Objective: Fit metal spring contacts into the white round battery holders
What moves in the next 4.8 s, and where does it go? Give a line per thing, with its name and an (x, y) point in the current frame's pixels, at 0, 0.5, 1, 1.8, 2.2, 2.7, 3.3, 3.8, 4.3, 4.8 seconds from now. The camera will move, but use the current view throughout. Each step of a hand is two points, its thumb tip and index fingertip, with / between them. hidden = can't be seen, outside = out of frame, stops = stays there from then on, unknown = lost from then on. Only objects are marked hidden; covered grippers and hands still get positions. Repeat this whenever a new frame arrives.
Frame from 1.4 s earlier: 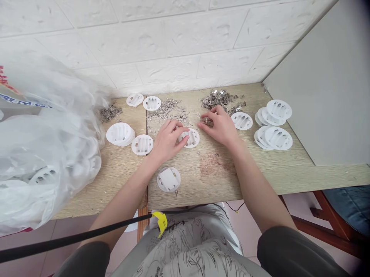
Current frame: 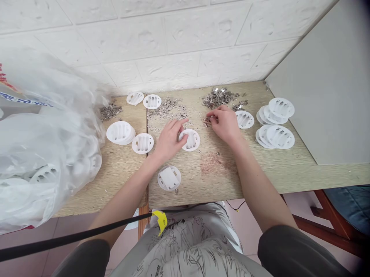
white round battery holder: (190, 140) (182, 132) (181, 130) (186, 136) (185, 134) (184, 135) (186, 139) (185, 134) stops
small metal spring contact: hidden (208, 112) (201, 116) (186, 126) (187, 126) (185, 127) (185, 129) (188, 123) stops
left hand: (185, 134)/(190, 122) (180, 125)/(181, 121) (183, 126)/(178, 120) (191, 131)/(187, 127) (187, 127)/(186, 125) (187, 128)/(186, 125) (188, 133)/(190, 131) (185, 128)/(186, 126) stops
right hand: (213, 118)/(205, 118) (211, 110)/(205, 112) (202, 115)/(199, 114) (188, 125)/(186, 126) (186, 125)/(189, 124) (183, 126)/(189, 127) (182, 130)/(190, 130) (188, 124)/(184, 124) (188, 125)/(186, 126) (188, 125)/(188, 126)

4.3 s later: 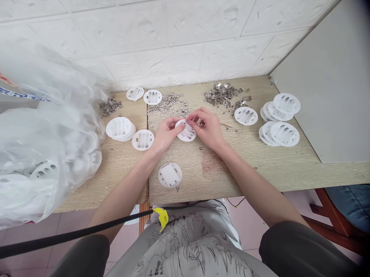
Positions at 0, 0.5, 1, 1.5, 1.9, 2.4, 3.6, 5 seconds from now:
right hand: (190, 121)/(187, 122) (189, 121)/(189, 123) (189, 123)/(189, 125) (183, 126)/(189, 127) (184, 124)/(188, 125) (183, 126)/(189, 128) (186, 119)/(190, 122) (184, 122)/(188, 123)

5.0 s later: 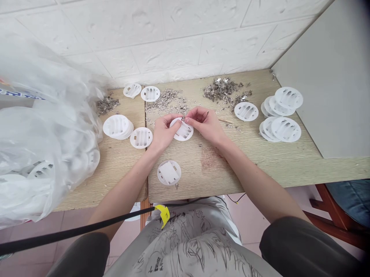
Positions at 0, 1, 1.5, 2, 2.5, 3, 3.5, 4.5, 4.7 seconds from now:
white round battery holder: (182, 129) (185, 124) (186, 123) (188, 120) (185, 124) (186, 127) stops
small metal spring contact: (183, 119) (189, 112) (189, 112) (191, 110) (188, 114) (186, 117) (185, 117) (187, 115) (185, 118)
right hand: (182, 119)/(187, 120) (187, 110)/(192, 112) (187, 111)/(191, 113) (190, 108)/(194, 111) (186, 112)/(191, 114) (183, 116)/(188, 117) (183, 115)/(188, 116) (187, 116)/(189, 117) (186, 117)/(187, 118)

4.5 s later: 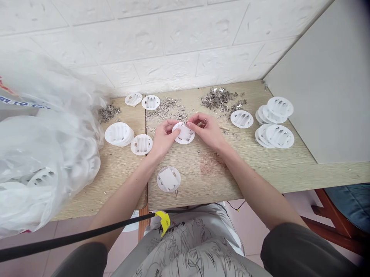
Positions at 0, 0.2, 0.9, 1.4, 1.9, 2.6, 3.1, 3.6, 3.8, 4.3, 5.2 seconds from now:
left hand: (181, 129)/(180, 124) (182, 129)/(184, 126) (184, 128)/(187, 127) (183, 125)/(187, 129) (183, 124)/(185, 131) (184, 124)/(185, 131) (186, 125)/(187, 131) (184, 126)/(187, 130) (183, 126)/(187, 130) (180, 124)/(180, 135) (189, 130)/(188, 129)

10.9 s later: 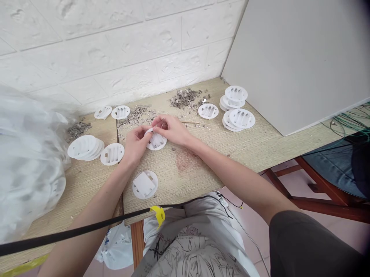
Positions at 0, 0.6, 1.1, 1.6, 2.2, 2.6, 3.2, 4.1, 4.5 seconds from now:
thin stick tool: (190, 122) (190, 122) (190, 122) (190, 122) (168, 120) (168, 123) (169, 128) (171, 124) (172, 125)
right hand: (153, 129)/(153, 127) (154, 130)/(156, 129) (153, 131)/(154, 129) (151, 131)/(154, 129) (169, 121)/(164, 114) (173, 120)/(166, 122) (167, 119)/(171, 124) (177, 120)/(169, 121) (178, 118)/(173, 118)

